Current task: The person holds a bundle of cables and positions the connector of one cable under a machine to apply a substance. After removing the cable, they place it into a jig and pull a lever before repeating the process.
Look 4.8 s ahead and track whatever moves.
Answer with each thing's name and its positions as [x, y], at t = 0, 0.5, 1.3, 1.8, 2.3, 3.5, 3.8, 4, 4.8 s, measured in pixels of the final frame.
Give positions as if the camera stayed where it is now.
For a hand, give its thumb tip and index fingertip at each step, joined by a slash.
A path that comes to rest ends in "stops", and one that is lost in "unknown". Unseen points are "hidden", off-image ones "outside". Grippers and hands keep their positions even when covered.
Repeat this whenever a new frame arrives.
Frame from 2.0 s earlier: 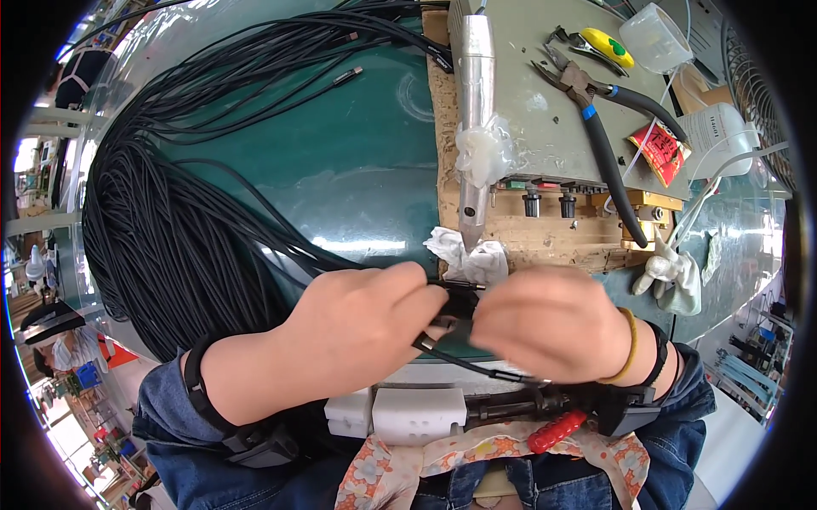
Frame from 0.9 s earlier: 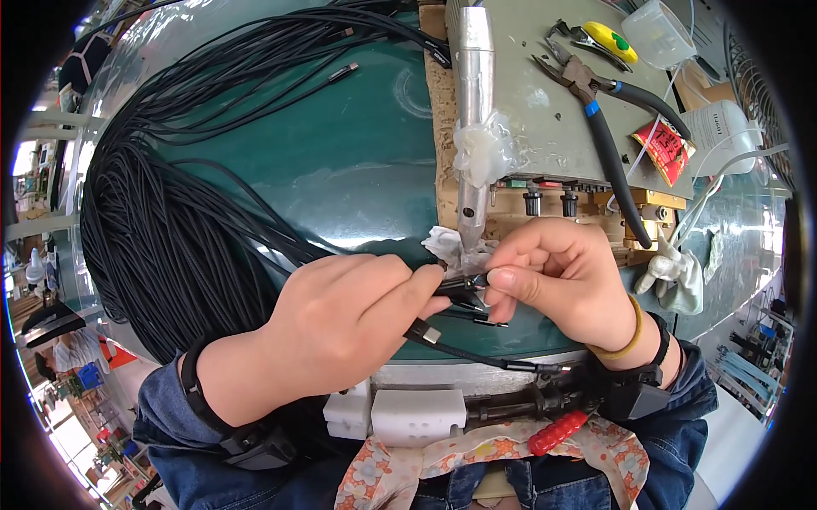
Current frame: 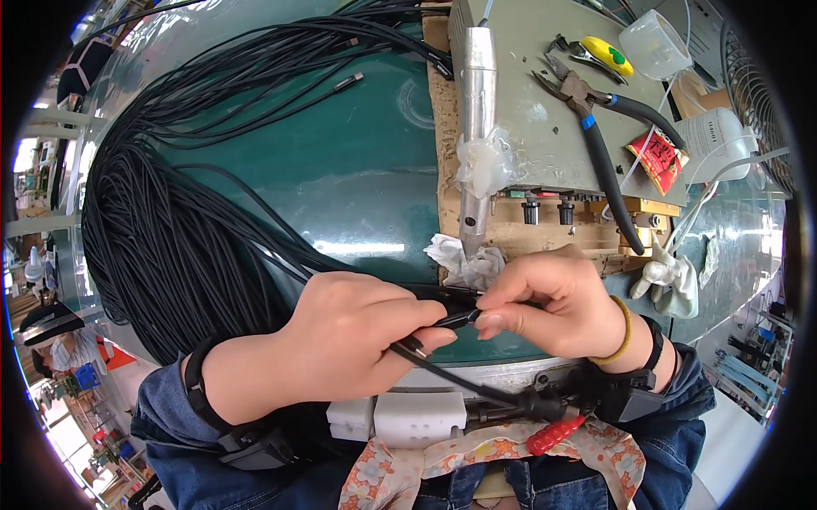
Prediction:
left hand: [435, 340]/[434, 316] [446, 347]/[445, 330] [416, 331]/[435, 309] [421, 329]/[441, 302] [410, 291]/[426, 264] [436, 352]/[451, 326] [429, 306]/[434, 286] [426, 290]/[430, 270] [432, 312]/[437, 296]
right hand: [488, 325]/[485, 312] [477, 347]/[480, 336] [472, 336]/[473, 315] [484, 315]/[484, 300] [490, 262]/[488, 255] [521, 353]/[545, 339] [485, 280]/[486, 265] [491, 266]/[485, 251] [495, 298]/[485, 285]

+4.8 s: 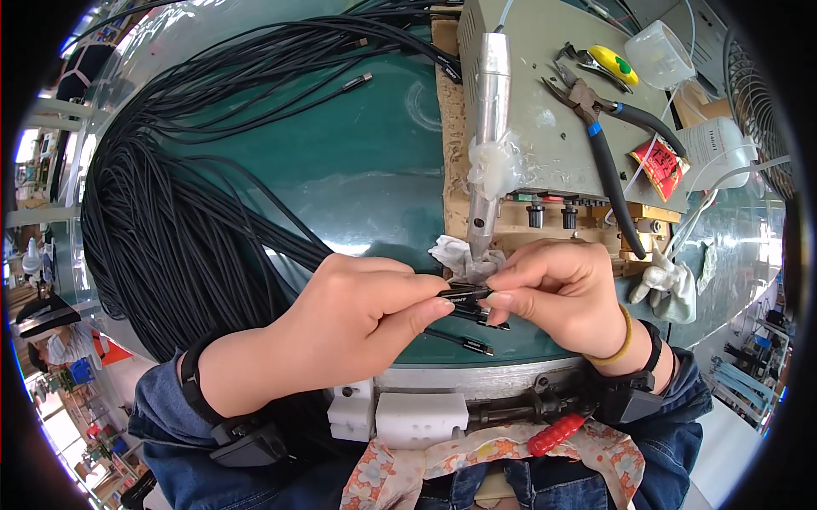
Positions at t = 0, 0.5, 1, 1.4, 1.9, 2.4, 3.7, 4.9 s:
bundle of black USB cables: [462, 303] [447, 302] [379, 407] [322, 423] [315, 461] [304, 465] [341, 440] [336, 419]
red-handled jig lever: [555, 433] [555, 433] [578, 434] [673, 372] [636, 399] [608, 412] [650, 395] [657, 393]
left hand: [436, 313]/[441, 297] [400, 314]/[411, 287] [335, 399]/[363, 388] [301, 426]/[332, 414] [302, 441]/[329, 432] [300, 441]/[325, 430] [318, 431]/[351, 418] [302, 427]/[326, 407]
right hand: [499, 300]/[489, 287] [544, 368]/[543, 345] [550, 423]/[562, 416] [712, 353]/[671, 384] [670, 385]/[628, 398] [597, 413]/[581, 399] [683, 391]/[641, 392] [671, 397]/[641, 404]

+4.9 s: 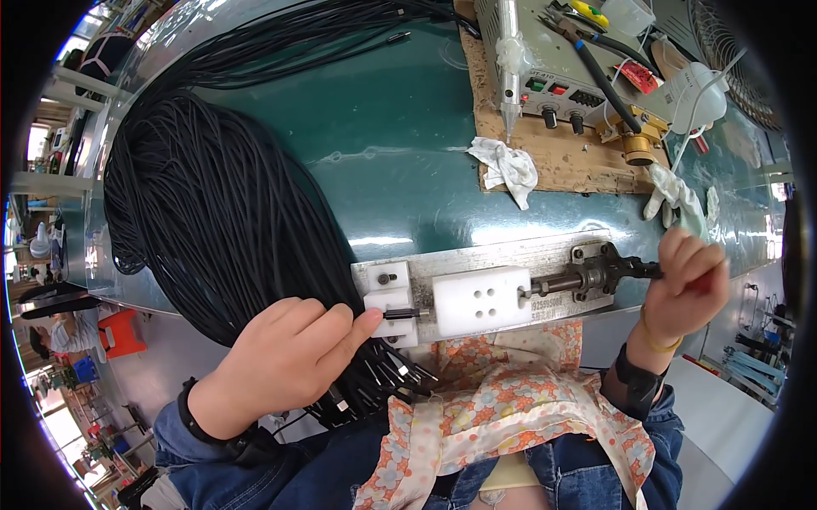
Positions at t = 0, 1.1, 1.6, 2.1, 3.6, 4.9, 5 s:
bundle of black USB cables: hidden hidden [357, 4] [366, 32] outside [448, 172] [477, 188]
red-handled jig lever: [689, 275] [602, 295] [604, 326] stops
left hand: [330, 353]/[361, 318] [345, 349]/[382, 317] [345, 185]/[362, 169] [336, 68]/[328, 57] [414, 158]/[452, 111] [460, 176]/[455, 148] [456, 198]/[464, 165]
right hand: [704, 269]/[678, 290] [578, 293]/[600, 293] [558, 296]/[558, 275] [509, 265]/[504, 263] [688, 311]/[744, 249] [522, 193]/[506, 176] [545, 206]/[534, 193]

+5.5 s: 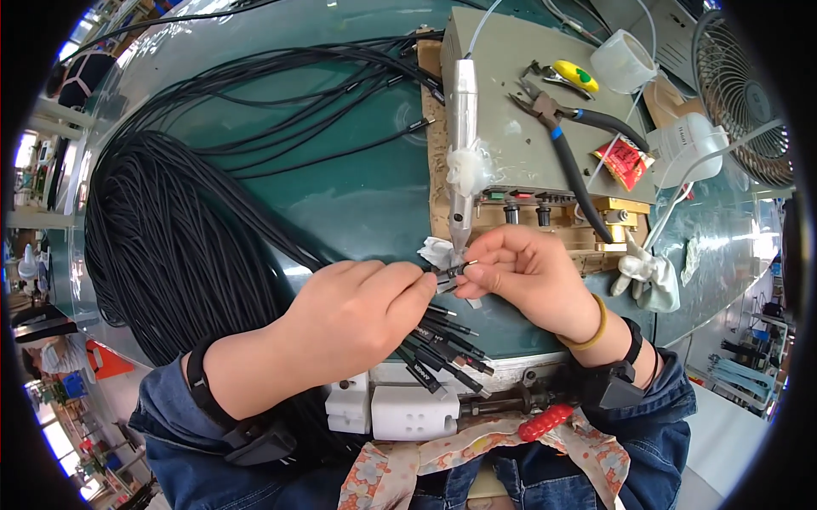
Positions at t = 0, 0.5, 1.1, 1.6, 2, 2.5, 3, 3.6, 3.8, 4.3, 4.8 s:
bundle of black USB cables: [428, 329] [425, 318] [423, 314] [422, 334] [420, 342] [420, 344] [431, 325] [435, 326] [438, 317] [434, 307] [439, 306]
left hand: [397, 316]/[425, 284] [394, 306]/[422, 269] [402, 317]/[423, 280] [406, 325]/[421, 295] [413, 331]/[426, 299] [423, 354]/[427, 323] [410, 323]/[430, 293] [405, 335]/[430, 297] [401, 319]/[426, 281] [398, 299]/[421, 258] [405, 297]/[425, 261]
right hand: [470, 274]/[465, 262] [480, 268]/[475, 255] [489, 286]/[487, 279] [480, 313]/[476, 304] [481, 324]/[477, 315] [482, 340]/[474, 329] [463, 319]/[463, 310] [471, 320]/[469, 308] [470, 294]/[468, 279] [478, 264]/[473, 257] [480, 272]/[476, 262]

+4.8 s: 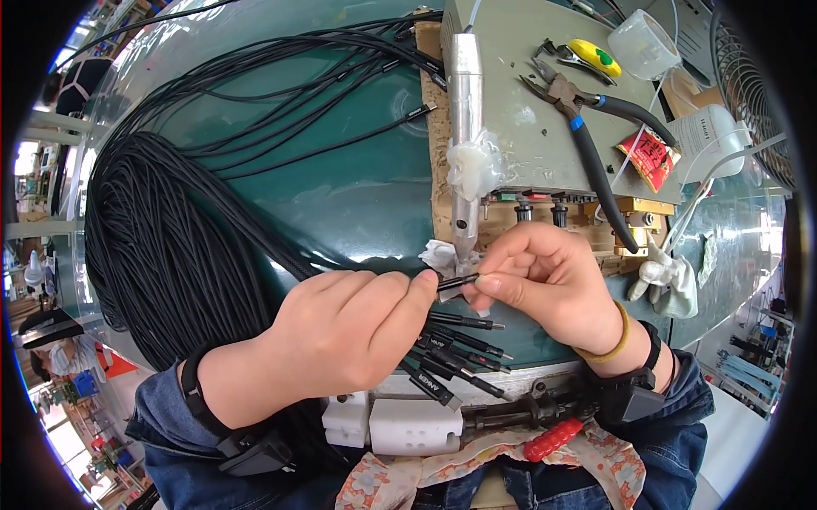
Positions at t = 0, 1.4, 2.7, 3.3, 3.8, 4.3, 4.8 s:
bundle of black USB cables: [437, 331] [431, 326] [430, 318] [428, 322] [425, 338] [432, 318] [430, 314]
left hand: [404, 308]/[425, 270] [391, 314]/[417, 275] [409, 302]/[418, 270] [413, 308]/[422, 275] [431, 324]/[441, 286] [407, 320]/[420, 286] [405, 311]/[419, 274]
right hand: [487, 281]/[483, 269] [490, 278]/[485, 264] [485, 266]/[482, 258] [491, 278]/[490, 264] [497, 335]/[490, 313] [478, 290]/[475, 277] [487, 277]/[479, 265]

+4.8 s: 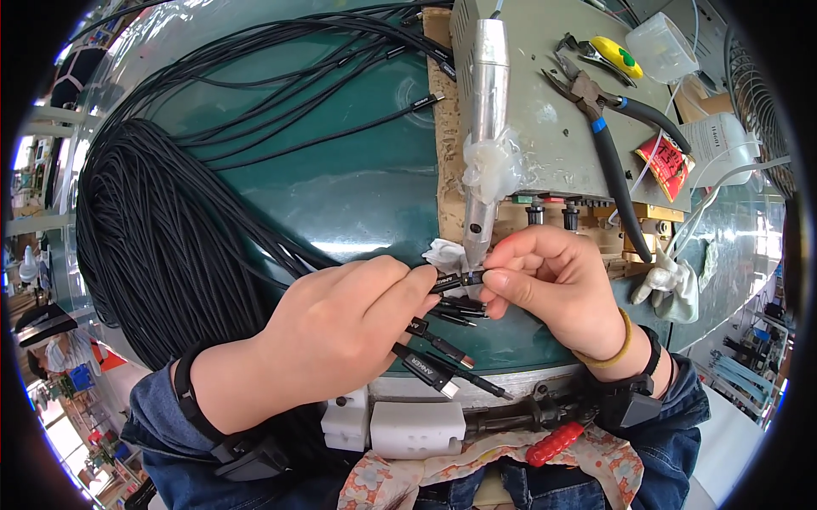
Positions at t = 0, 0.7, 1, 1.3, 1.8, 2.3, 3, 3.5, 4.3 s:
bundle of black USB cables: [434, 316] [441, 334] [439, 348] [441, 317] [440, 304] [444, 317] [440, 328] [442, 307] [443, 320]
left hand: [408, 312]/[423, 275] [423, 339]/[439, 302] [419, 335]/[446, 299] [423, 317]/[436, 279] [412, 303]/[423, 270] [418, 325]/[426, 300] [425, 339]/[440, 304] [401, 327]/[422, 289] [398, 328]/[423, 298]
right hand: [494, 279]/[486, 266] [492, 317]/[480, 308] [488, 337]/[480, 327] [479, 328]/[477, 316] [494, 280]/[492, 269] [494, 315]/[494, 302] [501, 363]/[513, 358] [482, 277]/[482, 258] [497, 299]/[491, 280]

